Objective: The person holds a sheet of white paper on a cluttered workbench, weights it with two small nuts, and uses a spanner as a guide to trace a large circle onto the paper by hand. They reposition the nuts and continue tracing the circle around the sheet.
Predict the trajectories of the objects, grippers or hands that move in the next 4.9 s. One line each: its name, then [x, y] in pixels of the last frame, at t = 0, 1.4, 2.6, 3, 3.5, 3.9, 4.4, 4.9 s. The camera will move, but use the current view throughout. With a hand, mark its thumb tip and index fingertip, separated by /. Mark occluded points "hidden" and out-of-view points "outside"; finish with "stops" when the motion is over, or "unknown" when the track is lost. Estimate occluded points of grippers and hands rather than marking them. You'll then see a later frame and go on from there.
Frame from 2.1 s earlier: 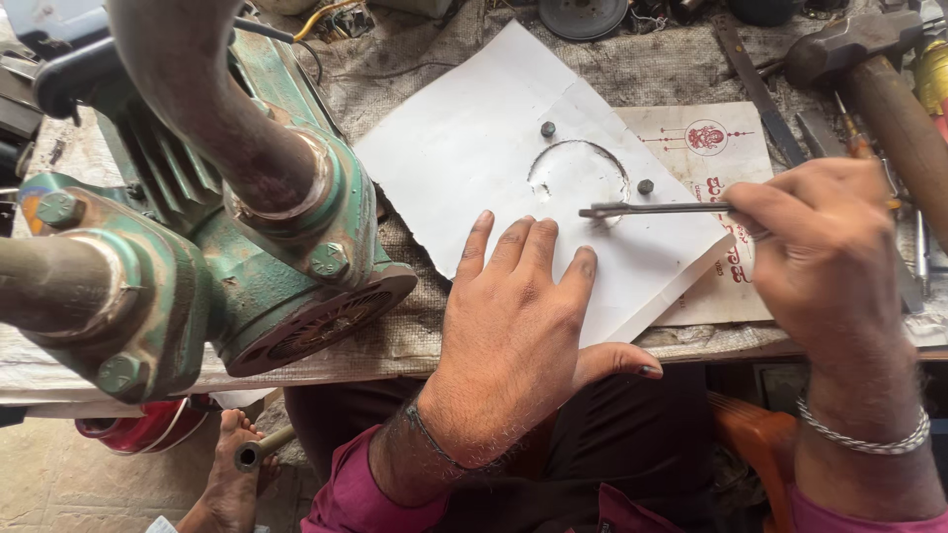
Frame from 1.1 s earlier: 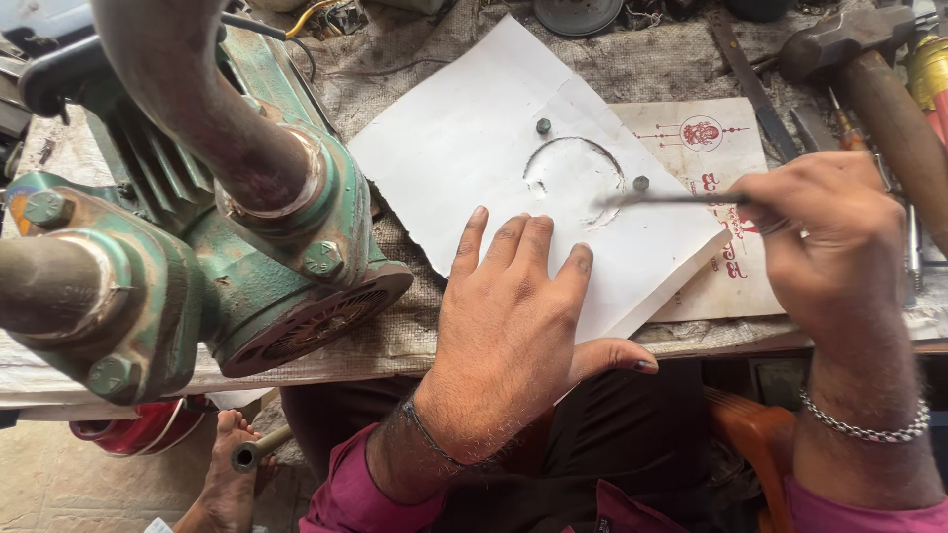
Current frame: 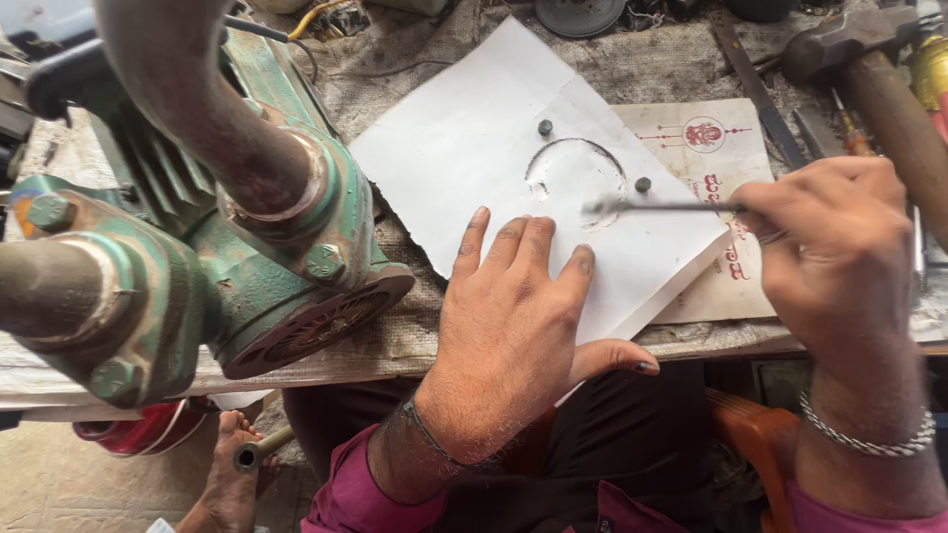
steel open-ended spanner: [705, 206] [725, 201] [724, 241] [695, 262] [700, 265] [692, 270] [698, 270] [700, 273]
left hand: [654, 376]/[572, 251] [655, 371]/[571, 256] [664, 337]/[595, 223] [661, 344]/[586, 230] [660, 341]/[587, 227] [660, 340]/[585, 227] [660, 340]/[586, 226] [616, 290]/[600, 203]
right hand: [765, 221]/[741, 207] [783, 216]/[768, 204] [760, 263]/[768, 234] [729, 304]/[724, 263] [733, 309]/[725, 268] [722, 310]/[709, 269] [746, 298]/[744, 264] [760, 331]/[738, 325]

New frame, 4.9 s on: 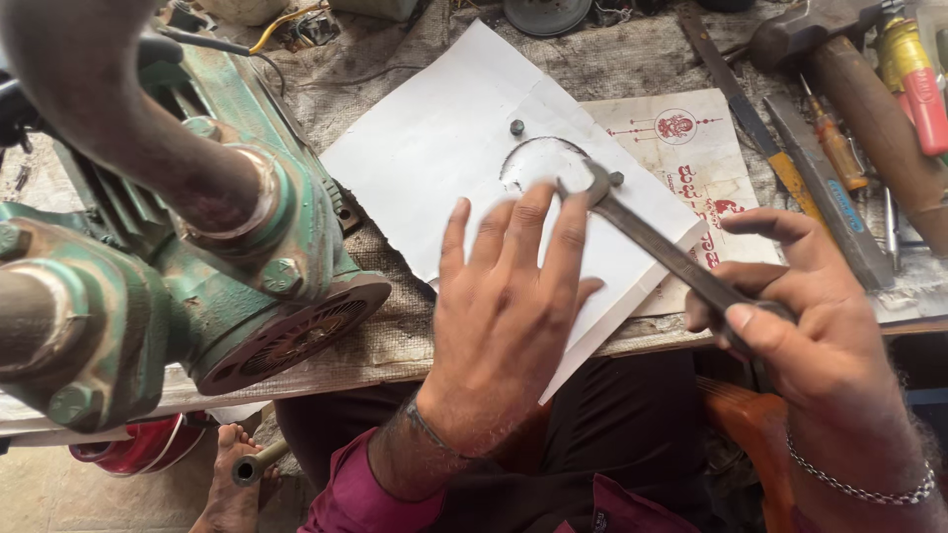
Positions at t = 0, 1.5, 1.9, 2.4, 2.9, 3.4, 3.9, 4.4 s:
steel open-ended spanner: [681, 264] [825, 182] [672, 240] [689, 263] [709, 250] [699, 252] [702, 258] [691, 278]
left hand: [597, 285]/[576, 200] [615, 282]/[581, 213] [598, 291]/[550, 213] [606, 307]/[556, 225] [612, 311]/[564, 222] [619, 311]/[571, 219] [615, 320]/[565, 222] [615, 318]/[560, 221]
right hand: [742, 318]/[721, 313] [791, 237]/[759, 212] [693, 270]/[694, 231] [720, 297]/[715, 258] [730, 286]/[725, 248] [722, 288]/[713, 249] [709, 298]/[703, 262] [700, 303]/[702, 266]

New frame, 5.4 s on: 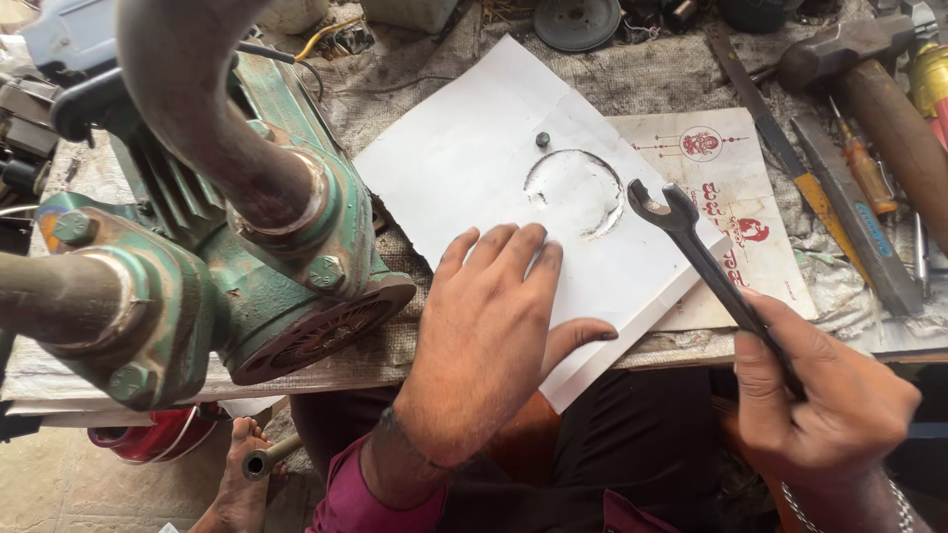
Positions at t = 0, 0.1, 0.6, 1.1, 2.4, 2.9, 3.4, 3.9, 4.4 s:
steel open-ended spanner: [723, 286] [725, 274] [779, 203] [774, 210] [774, 210] [774, 210] [774, 210] [815, 189] [632, 248]
white paper sheet: [532, 209] [532, 209] [532, 209] [536, 208] [532, 186] [532, 205] stops
left hand: [610, 332]/[546, 246] [607, 349]/[538, 247] [514, 375]/[537, 263] [503, 324]/[537, 263] [526, 231]/[541, 172] [589, 482]/[550, 264] [631, 349]/[539, 246] [622, 331]/[533, 245] [625, 329]/[532, 252]
right hand: [738, 319]/[749, 288] [757, 310]/[768, 277] [785, 247]/[803, 211] [649, 337]/[638, 265] [667, 251]/[671, 231] [673, 318]/[636, 266] [792, 257]/[823, 235] [804, 233]/[804, 213] [654, 273]/[648, 227]

